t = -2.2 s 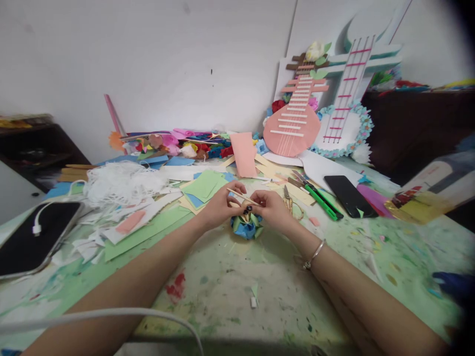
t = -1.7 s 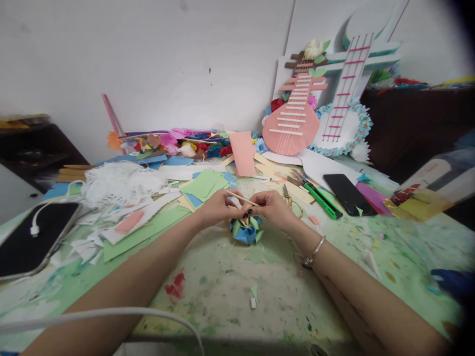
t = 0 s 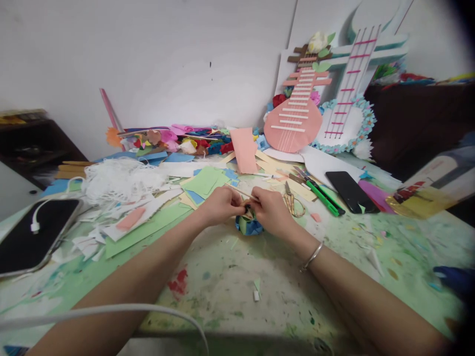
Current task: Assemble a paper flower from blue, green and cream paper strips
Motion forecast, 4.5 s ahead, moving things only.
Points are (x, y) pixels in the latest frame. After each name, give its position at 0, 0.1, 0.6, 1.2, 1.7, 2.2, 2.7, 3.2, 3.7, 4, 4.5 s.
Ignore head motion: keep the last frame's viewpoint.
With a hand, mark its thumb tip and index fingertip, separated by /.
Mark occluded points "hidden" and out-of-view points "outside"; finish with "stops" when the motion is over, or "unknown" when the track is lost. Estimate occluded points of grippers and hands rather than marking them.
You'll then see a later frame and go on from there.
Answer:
blue, green and cream paper flower: (249, 222) (250, 222) (251, 222) (245, 219) (243, 222) (244, 221) (246, 217) (245, 221) (243, 212) (248, 212) (248, 218)
thin wooden stick: (243, 194) (245, 192) (245, 193) (233, 198) (232, 198) (234, 198) (248, 192) (237, 197) (244, 191) (247, 200) (251, 200)
left hand: (245, 210)/(240, 215) (244, 210)/(239, 215) (244, 208)/(241, 215) (248, 210)/(244, 214) (242, 210)/(241, 215) (244, 206)/(239, 211) (244, 203)/(248, 204) (244, 209)/(244, 209) (242, 204)/(246, 205) (246, 207)/(247, 205) (249, 198)/(236, 211)
right hand: (255, 203)/(257, 207) (256, 204)/(258, 208) (253, 210)/(257, 209) (252, 206)/(251, 207) (252, 207)/(249, 209) (253, 206)/(251, 208) (256, 202)/(258, 208) (253, 206)/(251, 210) (262, 197)/(250, 191) (264, 203)/(246, 196) (258, 202)/(248, 201)

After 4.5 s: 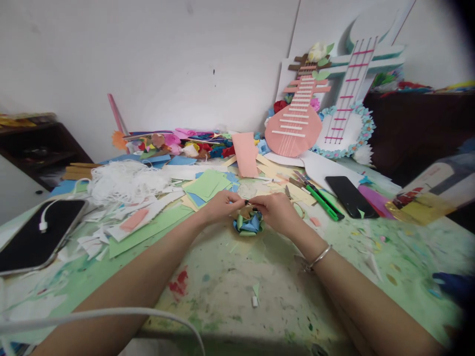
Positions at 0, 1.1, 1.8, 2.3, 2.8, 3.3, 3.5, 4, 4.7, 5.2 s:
blue, green and cream paper flower: (247, 221) (243, 221) (245, 222) (243, 223) (242, 225) (241, 229) (243, 227) stops
thin wooden stick: (251, 203) hidden (249, 206) (247, 207) stops
left hand: (249, 201)/(236, 214) (244, 207)/(245, 211) (241, 207)/(250, 209) (242, 209)/(250, 212) (242, 214)/(242, 215) (239, 215)/(240, 215) (241, 212)/(243, 214) stops
right hand: (257, 205)/(248, 204) (258, 210)/(250, 209) (258, 209)/(259, 220) (257, 210)/(250, 207) (255, 212)/(248, 211) (251, 215)/(253, 225) (252, 213)/(257, 224) (251, 213)/(250, 221) (258, 213)/(262, 224) (255, 213)/(259, 224)

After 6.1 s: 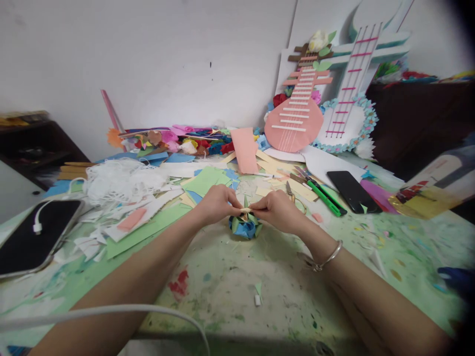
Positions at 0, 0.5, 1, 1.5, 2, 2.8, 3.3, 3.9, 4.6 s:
thin wooden stick: (246, 210) (248, 210) (236, 208) (235, 213) (236, 213) (268, 184) (254, 200) (250, 205) (243, 206)
left hand: (244, 212)/(246, 213) (248, 210)/(246, 215) (242, 194)/(246, 193) (246, 204)/(247, 206) (247, 203)/(247, 200) (247, 204)/(246, 199) (244, 206)/(240, 204) (244, 209)/(240, 204) (241, 211)/(237, 210)
right hand: (253, 211)/(252, 215) (255, 211)/(262, 221) (253, 206)/(247, 213) (254, 209)/(246, 214) (255, 207)/(243, 208) (261, 196)/(261, 192) (250, 209)/(254, 211) (251, 209)/(259, 212) (256, 212)/(261, 213)

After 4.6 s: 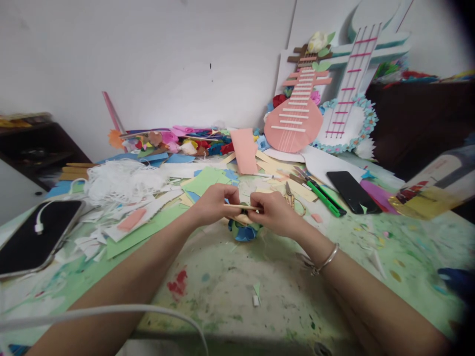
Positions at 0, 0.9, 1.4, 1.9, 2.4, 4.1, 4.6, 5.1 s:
blue, green and cream paper flower: (243, 226) (247, 230) (248, 227) (249, 228) (251, 226) (252, 209) stops
thin wooden stick: (242, 207) (244, 210) (246, 202) (247, 203) (246, 200) (250, 189) (256, 189) (256, 187)
left hand: (240, 212)/(236, 210) (239, 217)/(239, 216) (241, 214)/(245, 215) (240, 214)/(234, 219) unknown
right hand: (255, 212)/(260, 214) (256, 217)/(261, 219) (257, 213)/(266, 215) (258, 213)/(267, 215) (256, 211)/(263, 215) (262, 199)/(264, 204) (267, 198)/(268, 202) (266, 199)/(267, 204)

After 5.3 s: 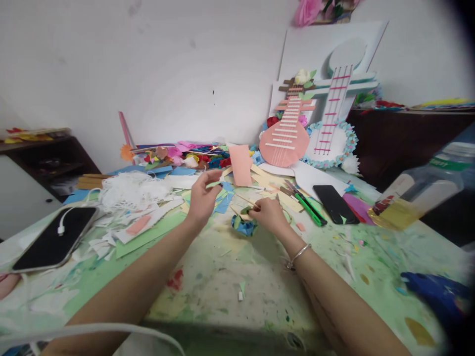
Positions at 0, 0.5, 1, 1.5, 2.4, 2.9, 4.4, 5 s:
blue, green and cream paper flower: (244, 222) (239, 222) (237, 223) (235, 228) (233, 236) (231, 230) (231, 236) (232, 231)
thin wooden stick: (246, 200) (246, 202) (236, 205) (241, 211) hidden hidden hidden hidden
left hand: (225, 189)/(225, 179) (244, 215)/(241, 202) (242, 215)/(240, 205) (234, 203)/(235, 213) (237, 221)/(235, 228) (232, 219)/(237, 221) (228, 224)/(232, 223) (228, 217)/(235, 218)
right hand: (254, 212)/(255, 217) (249, 209)/(248, 213) (250, 210)/(239, 207) (244, 215)/(237, 217) (242, 221)/(241, 222) (243, 220)/(239, 222) (243, 224)/(242, 229) (243, 219)/(242, 226)

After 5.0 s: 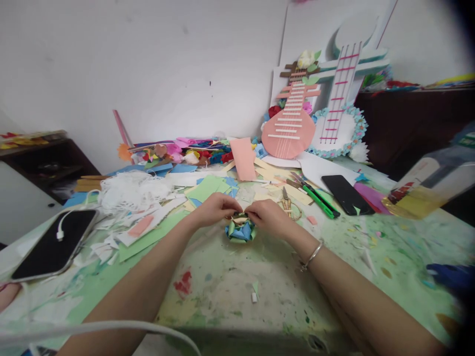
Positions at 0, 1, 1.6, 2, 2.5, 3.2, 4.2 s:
right hand: (251, 215)/(250, 222) (247, 217)/(247, 224) (248, 216)/(254, 226) (250, 216)/(247, 221) (254, 218)/(258, 227) (255, 215)/(250, 219) (256, 211)/(250, 215)

